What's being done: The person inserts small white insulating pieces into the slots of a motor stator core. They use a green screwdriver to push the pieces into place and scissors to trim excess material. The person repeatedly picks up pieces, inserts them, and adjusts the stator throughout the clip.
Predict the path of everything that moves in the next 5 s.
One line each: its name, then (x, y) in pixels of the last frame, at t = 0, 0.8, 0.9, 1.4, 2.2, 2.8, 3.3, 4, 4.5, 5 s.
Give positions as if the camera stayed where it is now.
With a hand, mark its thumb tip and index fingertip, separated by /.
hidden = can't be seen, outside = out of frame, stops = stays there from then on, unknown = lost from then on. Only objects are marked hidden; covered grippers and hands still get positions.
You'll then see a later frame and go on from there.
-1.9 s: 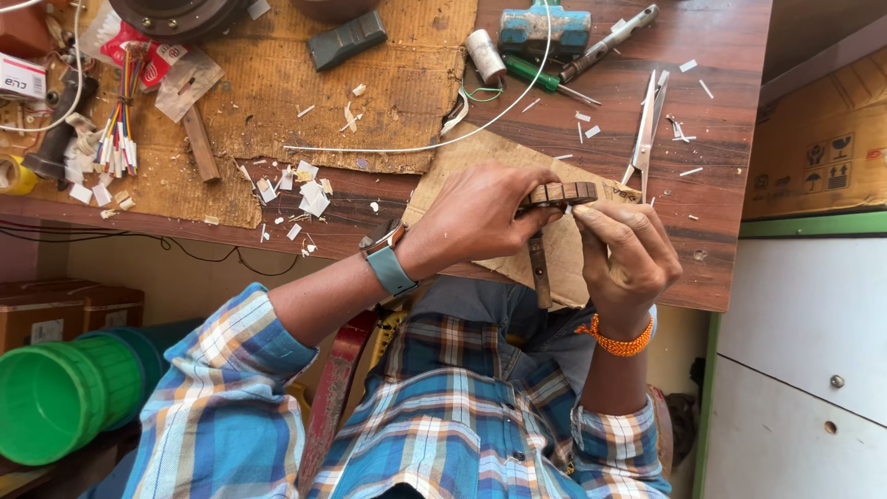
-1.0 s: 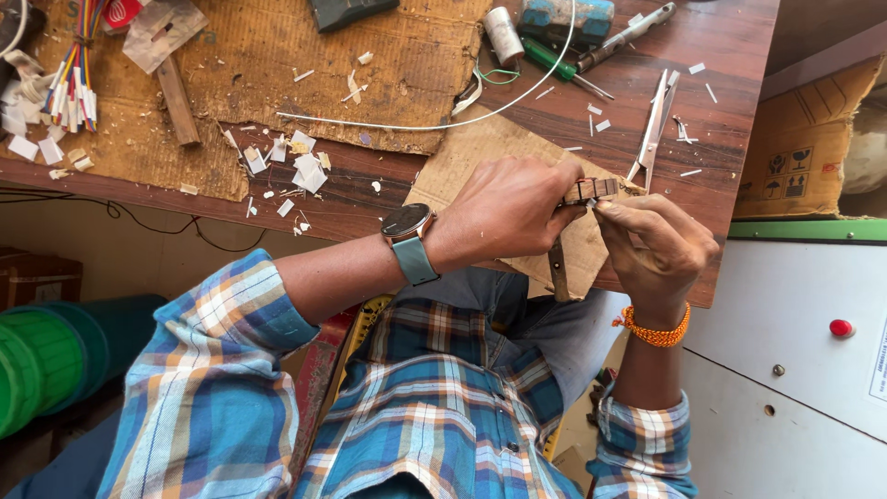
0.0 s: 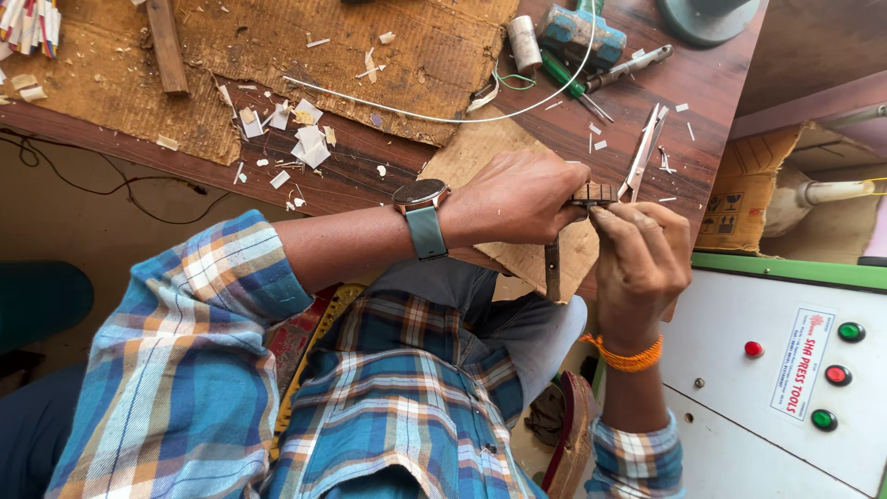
motor stator with shaft: (586, 195) (556, 209) (552, 204) (535, 213) (530, 217) (531, 216) (541, 211) (540, 173) (533, 176) (542, 178)
green screwdriver: (570, 86) (570, 86) (570, 86) (570, 86) (570, 86) (570, 86) (571, 84) (729, 223) (623, 181) (619, 215)
left hand: (576, 214)/(558, 195) (531, 220)/(570, 192) (527, 209)/(569, 184) (517, 230)/(541, 184) (516, 244)/(526, 204) (521, 241)/(521, 215) (513, 223)/(546, 201) (543, 186)/(552, 137) (541, 196)/(553, 144) (544, 190)/(547, 157)
right hand: (601, 215)/(605, 209) (542, 214)/(589, 171) (544, 213)/(581, 168) (530, 215)/(552, 197) (544, 229)/(560, 195) (547, 235)/(556, 205) (576, 88)/(585, 55) (714, 227)/(730, 199) (618, 176)/(639, 144) (615, 220)/(625, 193)

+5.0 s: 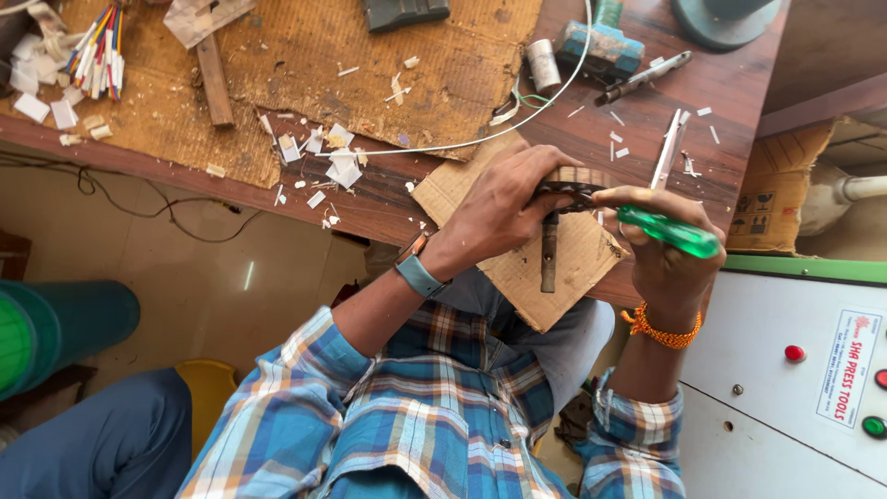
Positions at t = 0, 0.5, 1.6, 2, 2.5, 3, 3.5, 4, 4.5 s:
motor stator with shaft: (565, 189) (565, 180) (516, 217) (529, 226) (546, 220) (559, 228) (553, 216) (550, 220) (561, 222)
green screwdriver: (644, 222) (748, 266) (534, 298) (548, 293) (576, 276) (540, 293) (597, 342) (589, 315) (645, 259)
left hand: (568, 199)/(570, 168) (584, 210)/(583, 108) (527, 304)/(531, 177) (537, 313)/(551, 198) (559, 303)/(572, 179) (576, 282)/(583, 182) (568, 277)/(555, 160) (573, 263)/(576, 166) (549, 242)/(580, 183)
right hand: (641, 227)/(650, 200) (747, 261)/(727, 243) (535, 290)/(528, 253) (545, 293)/(544, 259) (579, 279)/(570, 237) (552, 278)/(567, 240) (606, 326)/(633, 307) (580, 307)/(594, 276) (634, 242)/(651, 215)

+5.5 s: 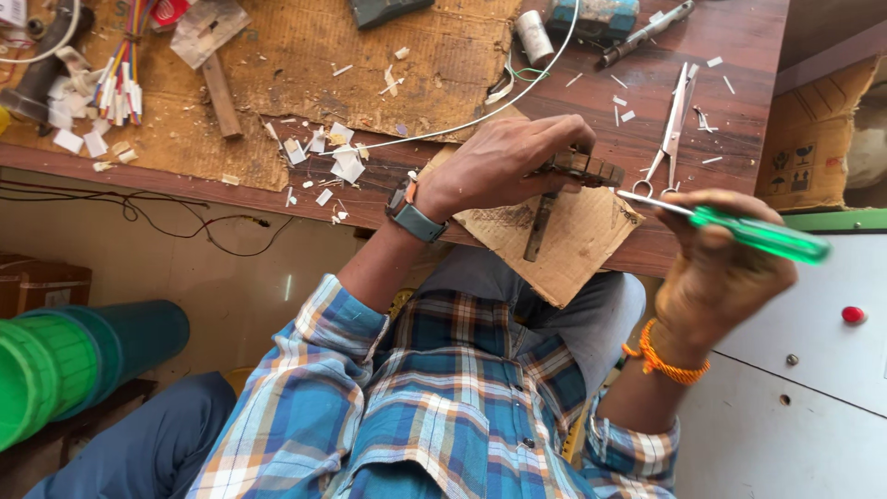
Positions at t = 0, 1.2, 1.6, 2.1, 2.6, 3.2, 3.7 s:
motor stator with shaft: (571, 171) (554, 147) (556, 150) (565, 152) (560, 183) (530, 158) (525, 161)
green screwdriver: (723, 223) (641, 186) (675, 175) (628, 216) (654, 152) (553, 126) (553, 126)
left hand: (571, 189)/(581, 146) (562, 165)/(578, 124) (557, 169)/(572, 129) (566, 168)/(579, 128) (551, 199)/(572, 161) (517, 190)/(537, 144) (496, 189)/(516, 153)
right hand: (714, 227)/(710, 200) (617, 188)/(643, 166) (666, 167)/(678, 151) (602, 186)/(620, 181) (641, 141)/(637, 143) (557, 186)/(574, 131) (539, 186)/(555, 133)

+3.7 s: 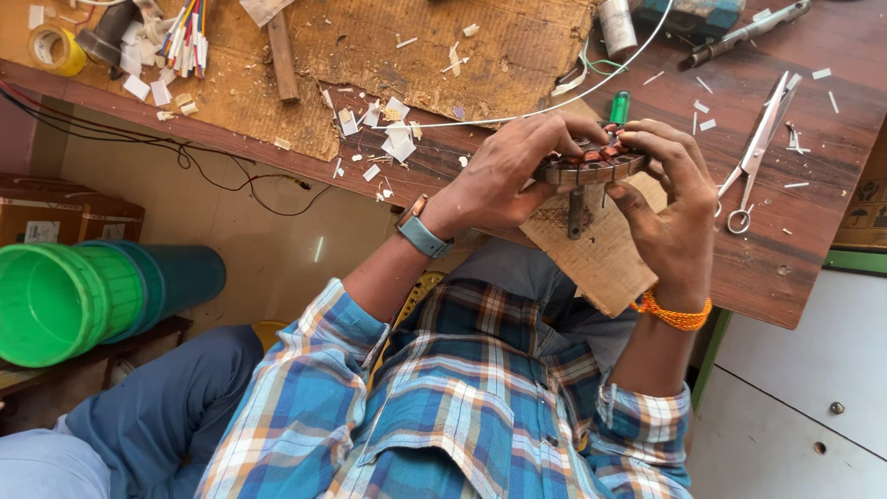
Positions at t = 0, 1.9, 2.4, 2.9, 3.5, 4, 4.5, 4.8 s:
motor stator with shaft: (588, 162) (586, 142) stops
steel scissors: (753, 155) (753, 155) (753, 155) (753, 155) (753, 155) (763, 192) (748, 240) (747, 315)
small white insulating piece: hidden (407, 130) (371, 147) hidden hidden hidden hidden (554, 252)
left hand: (549, 187)/(577, 152) (404, 154)/(397, 123) (373, 147)/(357, 143) (400, 164)/(395, 157) (435, 177)/(433, 175) (482, 243)/(486, 237) (500, 241)/(503, 239) (553, 254)/(568, 228)
right hand: (598, 191)/(625, 135) (759, 206)/(759, 223) unknown

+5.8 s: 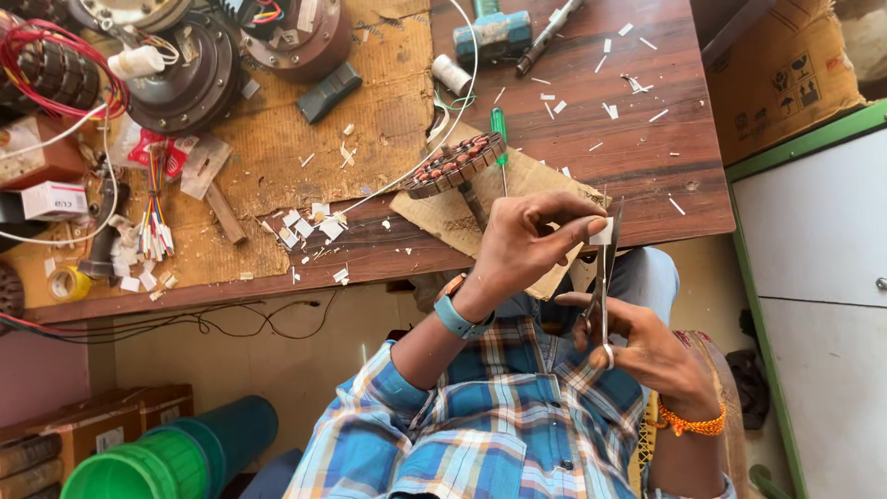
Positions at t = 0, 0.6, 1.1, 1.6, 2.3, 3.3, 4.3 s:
steel scissors: (603, 277) (590, 279) (573, 266) (571, 259) (591, 281) (589, 287) (613, 267)
small white insulating piece: (601, 231) (588, 233) (571, 229) (565, 221) (555, 203) (567, 288) (574, 254)
left hand: (597, 223)/(601, 213) (586, 220)/(589, 218) (566, 218)/(570, 214) (559, 211)/(562, 208) (548, 196)/(554, 194) (561, 300)/(564, 284) (566, 265)/(573, 247)
right hand: (584, 364)/(562, 301) (590, 370)/(561, 309) (582, 356)/(548, 300) (583, 347)/(556, 299) (596, 325)/(582, 300) (582, 299)/(587, 256) (582, 265)/(593, 240)

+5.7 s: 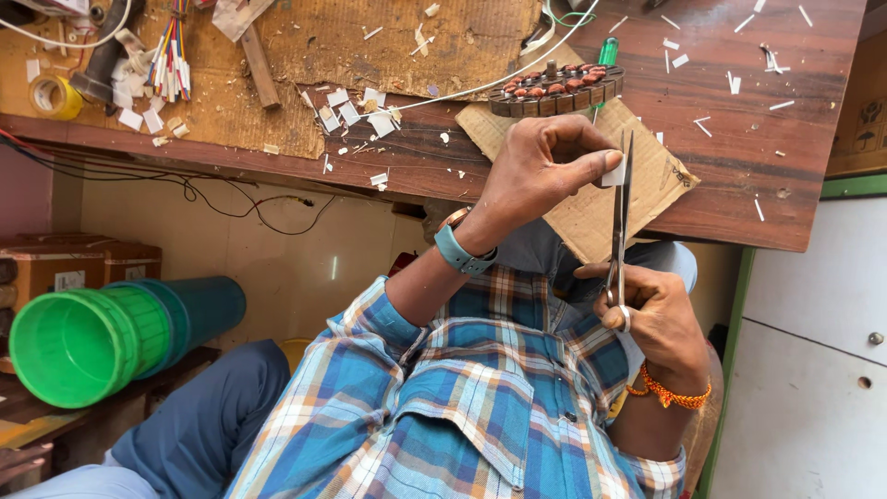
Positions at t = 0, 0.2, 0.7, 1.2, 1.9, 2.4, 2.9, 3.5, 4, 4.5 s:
steel scissors: (619, 225) (620, 223) (646, 227) (691, 226) (702, 232) (604, 247) (601, 243) (608, 246) (760, 175) (724, 144)
small white insulating piece: (614, 171) (612, 169) (639, 172) (651, 160) (650, 226) (618, 189) (603, 193) (596, 184) (546, 212) (575, 237)
left hand: (614, 160)/(613, 156) (613, 155)/(611, 155) (639, 150)/(638, 152) (645, 144)/(648, 143) (636, 219)/(653, 209) (610, 182)/(612, 184) (600, 184)/(603, 183) (592, 173)/(593, 174) (534, 210)/(539, 208) (566, 234)/(568, 223)
right hand: (594, 319)/(583, 276) (591, 312)/(585, 275) (619, 316)/(604, 282) (649, 311)/(629, 281) (627, 285)/(632, 244) (565, 330)/(567, 275) (561, 325)/(560, 274) (570, 316)/(572, 284) (732, 235)/(775, 197) (722, 192)/(721, 167)

